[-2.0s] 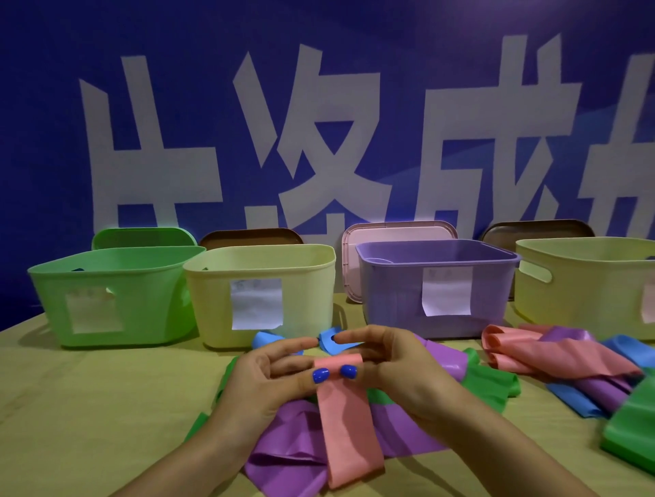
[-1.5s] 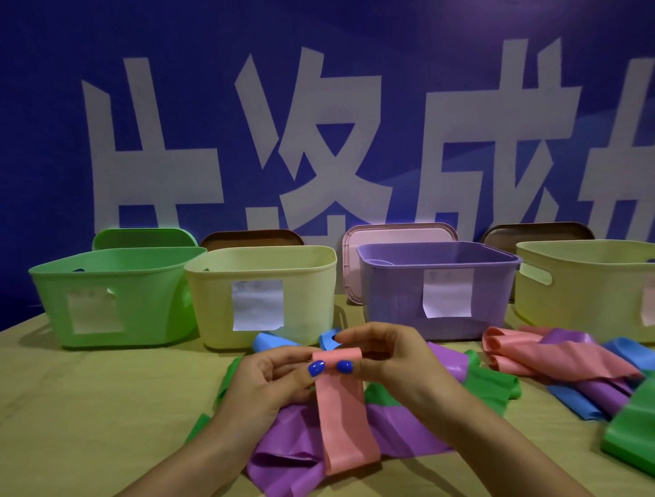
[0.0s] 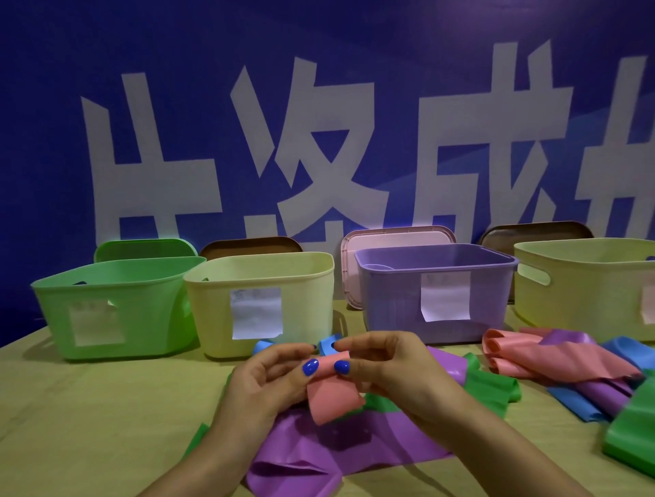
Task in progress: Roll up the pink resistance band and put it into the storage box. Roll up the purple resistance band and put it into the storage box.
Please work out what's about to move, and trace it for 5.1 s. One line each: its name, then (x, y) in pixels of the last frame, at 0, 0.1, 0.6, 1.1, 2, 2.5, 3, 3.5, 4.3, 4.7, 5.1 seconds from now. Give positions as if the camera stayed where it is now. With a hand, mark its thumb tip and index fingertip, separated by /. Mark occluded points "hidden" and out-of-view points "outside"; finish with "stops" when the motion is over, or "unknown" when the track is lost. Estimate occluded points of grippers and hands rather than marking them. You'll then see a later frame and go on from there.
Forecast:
pink resistance band: (332, 385) (332, 386) (329, 378) (333, 373) (330, 387) (330, 399) (322, 384) (328, 367) hidden hidden hidden
purple resistance band: (449, 365) (449, 365) (449, 365) (449, 365) (449, 365) (449, 365) (449, 365) (449, 365) (449, 365) (449, 365) (433, 348)
left hand: (328, 370)/(317, 357) (323, 376)/(320, 362) (319, 374)/(319, 355) (329, 390)/(326, 362) (323, 408)/(333, 357) (326, 415)/(322, 393) (315, 400)/(315, 372) (322, 415)/(324, 344) (342, 429)/(337, 414) (344, 423)/(339, 419) (337, 423)/(341, 418)
right hand: (334, 369)/(331, 350) (333, 372)/(329, 347) (334, 368)/(327, 362) (333, 368)/(332, 349) (345, 382)/(301, 351) (354, 400)/(311, 384) (333, 396)/(313, 354) (334, 386)/(328, 359) (591, 241)/(617, 235) (510, 266)/(505, 245) (393, 327)/(403, 320)

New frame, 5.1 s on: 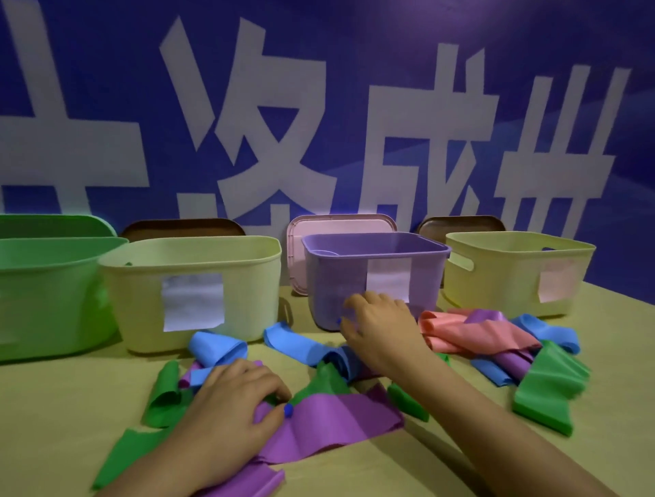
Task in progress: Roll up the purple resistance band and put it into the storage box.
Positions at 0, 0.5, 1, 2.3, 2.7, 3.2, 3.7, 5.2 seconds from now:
purple resistance band: (377, 334) (366, 313) (366, 355) (317, 393) outside (277, 478) (276, 423) (282, 414)
left hand: (285, 412)/(289, 407) (290, 410)/(296, 396) (306, 384)/(299, 338) (207, 316)/(214, 304) (226, 321)/(229, 325) (274, 356)/(272, 357) (291, 340)/(303, 346) (288, 344)/(290, 377)
right hand: (341, 312)/(350, 305) (363, 293)/(356, 282) (359, 276)/(361, 286) (338, 398)/(296, 353) (344, 485)/(257, 420) (289, 367)/(281, 340) (286, 358)/(279, 355) (294, 343)/(288, 377)

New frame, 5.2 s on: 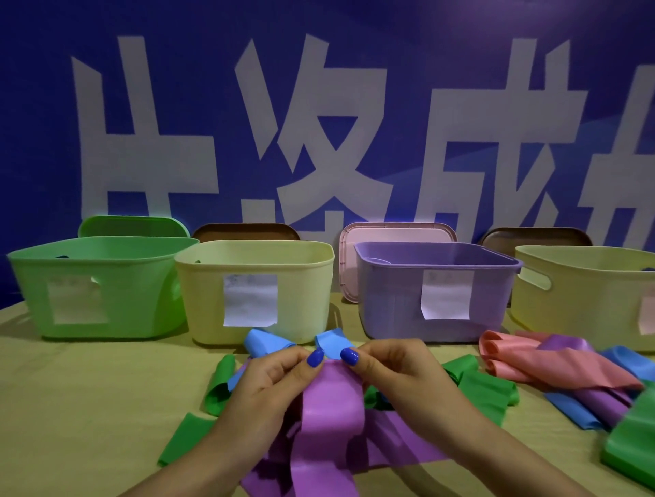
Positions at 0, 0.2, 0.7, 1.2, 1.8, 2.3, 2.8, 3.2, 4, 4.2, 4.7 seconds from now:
purple resistance band: (330, 420) (328, 423) (334, 427) (338, 431) (335, 426) (338, 430) (338, 431) (339, 428) (333, 417) (330, 416) (336, 428)
left hand: (338, 350)/(339, 384) (326, 343)/(317, 396) (334, 356)/(314, 406) (336, 366)/(312, 414) (341, 362)/(333, 396) (348, 378)/(340, 390) (351, 404)/(349, 392) (362, 410)/(349, 392) (342, 389)/(339, 365) (335, 384)/(332, 378) (341, 371)/(327, 404)
right hand: (345, 349)/(337, 384) (338, 350)/(335, 386) (346, 364)/(339, 384) (351, 376)/(340, 392) (344, 379)/(337, 381) (345, 387)/(343, 387) (352, 402)/(357, 399) (349, 394)/(343, 393) (343, 377)/(344, 379) (336, 368)/(339, 383) (336, 355)/(344, 397)

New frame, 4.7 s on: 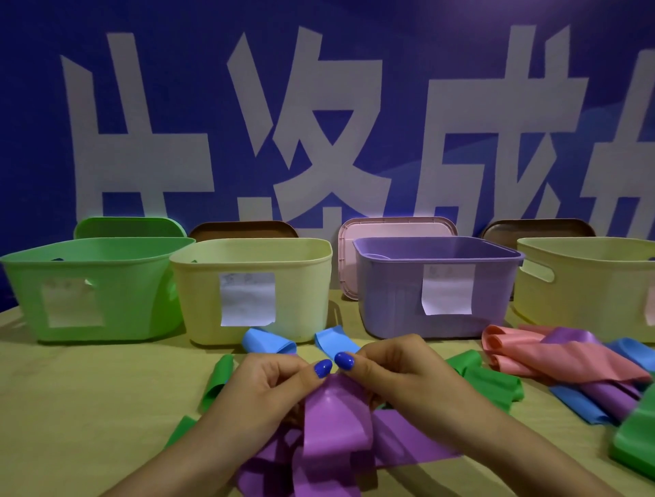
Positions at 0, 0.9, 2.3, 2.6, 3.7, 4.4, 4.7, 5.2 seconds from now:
purple resistance band: (335, 428) (342, 440) (334, 424) stops
left hand: (338, 370)/(325, 404) (354, 411)/(347, 404) (356, 396)/(341, 378) (352, 425)/(339, 355) (328, 391)/(334, 340) (327, 401)/(331, 347) (346, 408)/(343, 383) (340, 397)/(337, 363)
right hand: (333, 354)/(343, 396) (340, 397)/(339, 400) (347, 394)/(347, 390) (341, 391)/(342, 372) (348, 373)/(339, 367) (341, 386)/(336, 382) (343, 390)/(341, 379) (343, 389)/(340, 375)

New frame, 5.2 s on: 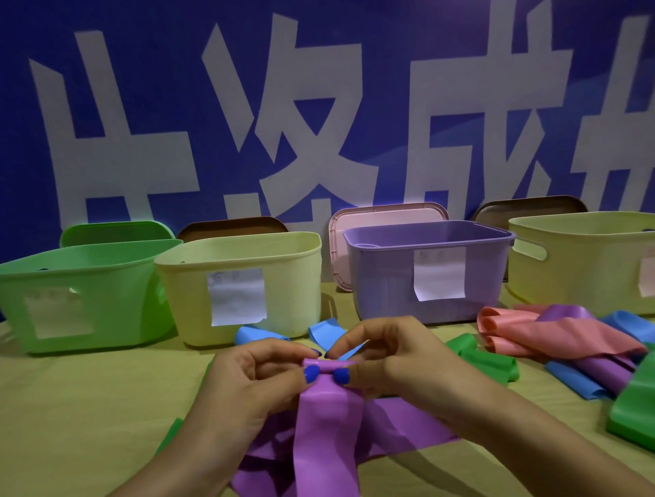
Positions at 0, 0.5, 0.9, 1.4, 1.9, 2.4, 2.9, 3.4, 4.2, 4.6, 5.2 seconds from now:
purple resistance band: (329, 415) (330, 414) (335, 415) (339, 417) (347, 422) (346, 424) (346, 424) (355, 424) (349, 423) (342, 423) (348, 420)
left hand: (327, 389)/(326, 355) (322, 391)/(326, 359) (322, 395)/(332, 370) (336, 403)/(314, 349) (343, 406)/(324, 350) (338, 402)/(323, 356) (355, 398)/(328, 349) (357, 408)/(342, 374) (344, 393)/(345, 370) (338, 393)/(341, 357) (332, 393)/(348, 372)
right hand: (333, 381)/(329, 367) (331, 378)/(323, 359) (328, 383)/(326, 365) (332, 374)/(326, 363) (339, 389)/(334, 355) (334, 400)/(328, 364) (345, 386)/(324, 363) (344, 380)/(326, 344) (337, 390)/(324, 341) (331, 397)/(314, 350) (340, 390)/(319, 345)

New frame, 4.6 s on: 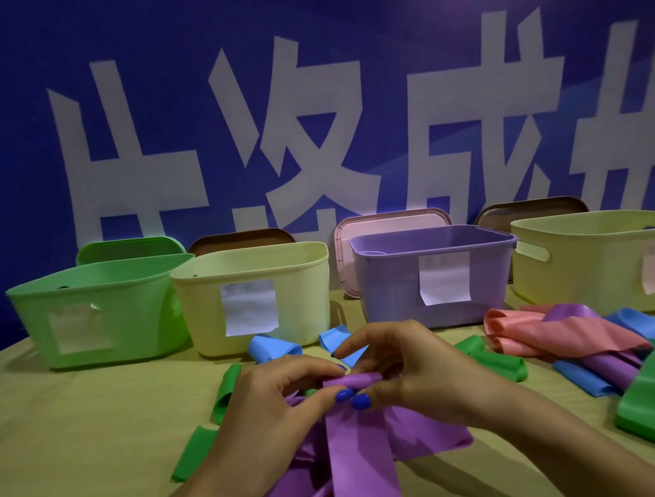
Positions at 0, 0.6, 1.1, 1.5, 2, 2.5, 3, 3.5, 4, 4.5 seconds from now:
purple resistance band: (357, 424) (363, 422) (362, 419) (359, 416) (358, 414) (355, 417) (337, 405) (334, 414) (333, 417) (330, 408)
left hand: (352, 395)/(353, 361) (346, 396)/(361, 375) (363, 403)/(351, 383) (355, 391)/(339, 357) (367, 399)/(339, 367) (353, 388)/(350, 355) (375, 409)/(385, 391) (357, 413)/(377, 405) (367, 370)/(377, 406) (356, 397)/(377, 387)
right hand: (346, 400)/(328, 356) (354, 394)/(332, 351) (347, 393)/(341, 363) (343, 383)/(338, 377) (344, 373)/(334, 359) (341, 367)/(333, 358) (353, 350)/(333, 341) (346, 375)/(346, 357) (331, 422)/(337, 380) (336, 381)/(336, 372)

